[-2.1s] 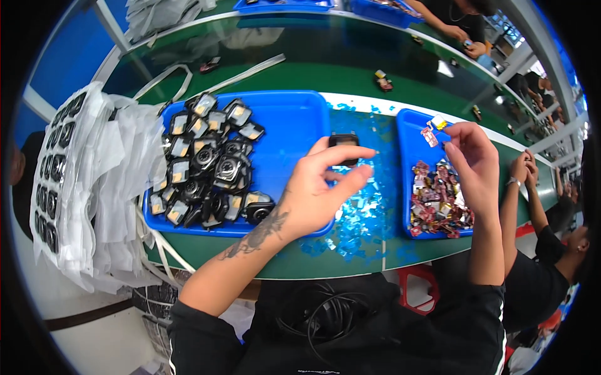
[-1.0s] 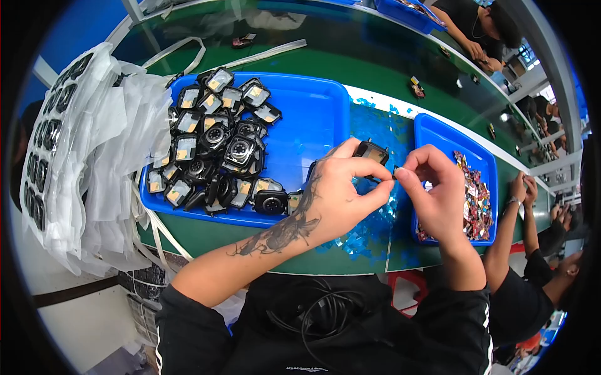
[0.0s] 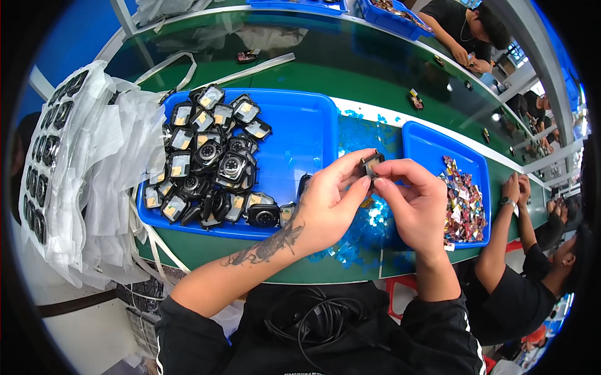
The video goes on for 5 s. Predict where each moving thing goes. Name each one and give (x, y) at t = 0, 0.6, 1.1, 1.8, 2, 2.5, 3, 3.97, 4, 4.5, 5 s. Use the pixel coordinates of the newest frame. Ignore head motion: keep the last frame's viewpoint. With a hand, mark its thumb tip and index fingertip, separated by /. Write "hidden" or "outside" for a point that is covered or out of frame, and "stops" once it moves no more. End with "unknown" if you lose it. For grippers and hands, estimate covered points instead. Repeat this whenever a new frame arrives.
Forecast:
black watch case: (372, 165) (380, 171) (377, 165) (375, 190) (376, 192) (380, 182) (372, 183) (438, 101) stops
red circuit board with battery: (369, 192) (376, 192) (383, 194) (379, 207) (384, 208) (381, 192) (381, 188) (437, 95) stops
black watch case frame: hidden hidden hidden hidden hidden hidden hidden hidden hidden (293, 122) (273, 146)
left hand: (366, 181)/(373, 149) (371, 189)/(379, 155) (368, 177)/(376, 139) (373, 212)/(381, 200) (371, 214)/(381, 199) (378, 207)/(387, 178) (370, 199)/(371, 149) (250, 116)/(260, 93) (243, 119)/(254, 98) (292, 124)/(294, 115) (264, 140)/(279, 131)
right hand: (377, 182)/(376, 167) (381, 183)/(386, 176) (400, 182)/(413, 167) (397, 201)/(400, 200) (391, 204)/(400, 193) (390, 198)/(406, 194) (377, 195)/(392, 165) (409, 92)/(410, 88) (411, 94)/(413, 90) (436, 180)/(435, 174) (438, 174)/(439, 168)

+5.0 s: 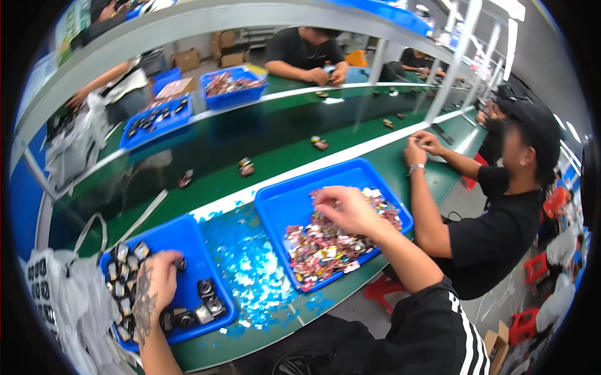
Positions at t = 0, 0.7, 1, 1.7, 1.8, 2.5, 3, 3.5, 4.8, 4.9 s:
black watch case frame: (178, 264) (130, 249) (157, 243) (213, 259) (218, 256) (232, 263) (234, 265) (230, 272) (226, 281) (225, 282)
black watch back cover: hidden hidden hidden (231, 283) (232, 273) (237, 266) (236, 266) (231, 272) (226, 281) (225, 282)
left hand: (171, 262)/(176, 252) (119, 246)/(131, 235) (161, 258)/(156, 229) (215, 261)/(217, 246) (214, 262)/(219, 243) (223, 271)/(234, 247) (229, 276)/(235, 251) (214, 265)/(236, 258) (211, 263)/(234, 268) (212, 266)/(234, 271)
right hand: (320, 210)/(320, 204) (177, 260)/(178, 255) (207, 265)/(199, 255) (235, 287)/(233, 277) (236, 281)/(232, 271) (239, 268)/(239, 252) (240, 270)/(240, 255) (246, 279)/(228, 261) (240, 288)/(223, 272) (239, 287)/(223, 273)

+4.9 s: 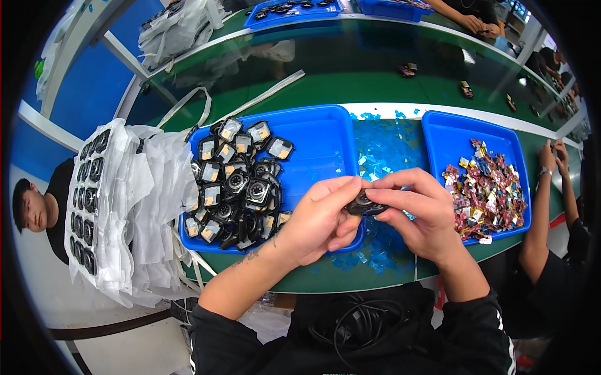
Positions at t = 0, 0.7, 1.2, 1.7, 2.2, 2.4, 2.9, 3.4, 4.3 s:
black watch case frame: (364, 203) (366, 203) (361, 196) (355, 192) (353, 208) (356, 201) (350, 203) (369, 180) (386, 182)
black watch back cover: (364, 203) (366, 205) (362, 198) (354, 194) (353, 198) (352, 200) (350, 204) (369, 181) (387, 184)
red circuit board with battery: hidden hidden (472, 160) (451, 170) (394, 204) (393, 216) (382, 204) (398, 202) (383, 206)
left hand: (354, 178)/(377, 193) (360, 190)/(373, 188) (363, 184)/(365, 178) (376, 198)/(380, 180) (383, 210)/(381, 201) (385, 220)/(382, 211) (382, 203)/(382, 201) (367, 193)/(373, 154) (377, 204)/(383, 168)
right hand: (377, 215)/(372, 192) (384, 208)/(375, 198) (476, 158)/(477, 156) (475, 152)/(468, 145) (400, 199)/(393, 197) (399, 205)/(395, 207) (407, 187)/(406, 178) (404, 196)/(397, 186) (391, 197)/(391, 189)

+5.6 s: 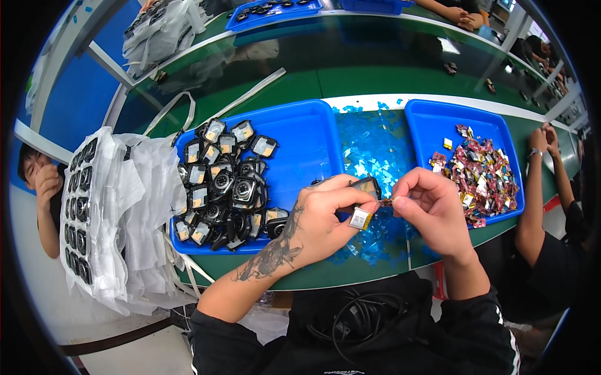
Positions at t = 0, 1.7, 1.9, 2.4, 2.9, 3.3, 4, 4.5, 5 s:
black watch case frame: (365, 189) (361, 186) (337, 171) (384, 72) (398, 74) stops
black watch back cover: (365, 190) (361, 187) (337, 172) (384, 73) (398, 75) stops
red circuit board with battery: (372, 210) (362, 209) (341, 190) (375, 72) (390, 73) stops
black watch case: hidden hidden hidden hidden (291, 155) (341, 174) (339, 169) (357, 175) (368, 171)
red circuit board with battery: hidden hidden hidden hidden hidden (452, 159) (362, 186) (379, 184) (370, 198)
left hand: (367, 212)/(372, 200) (368, 201)/(369, 159) (340, 175)/(339, 136) (275, 162)/(280, 140) (284, 159)/(287, 143) (344, 174)/(349, 149) (361, 186)/(362, 181) (362, 188)/(369, 162) (361, 193)/(366, 154)
right hand: (393, 207)/(396, 197) (374, 197)/(385, 165) (382, 161)/(383, 131) (390, 75)/(397, 64) (465, 146)/(465, 140) (453, 151)/(449, 150) (384, 196)/(389, 187) (397, 188)/(395, 176) (377, 190)/(376, 179)

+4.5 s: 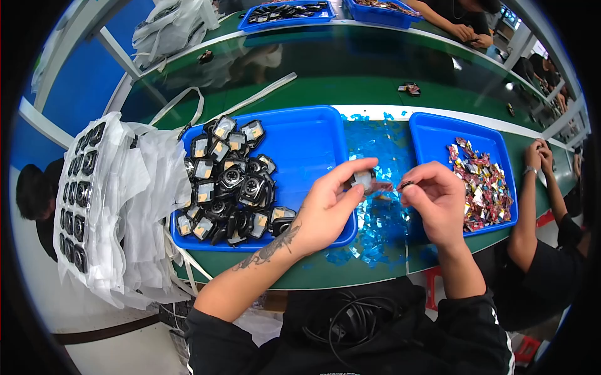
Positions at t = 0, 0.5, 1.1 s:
black watch case: (363, 179) (375, 175) (378, 180)
red circuit board with battery: (385, 188) (376, 202) (378, 212)
right hand: (402, 193)/(401, 181) (382, 194)/(382, 184) (381, 191)/(392, 189)

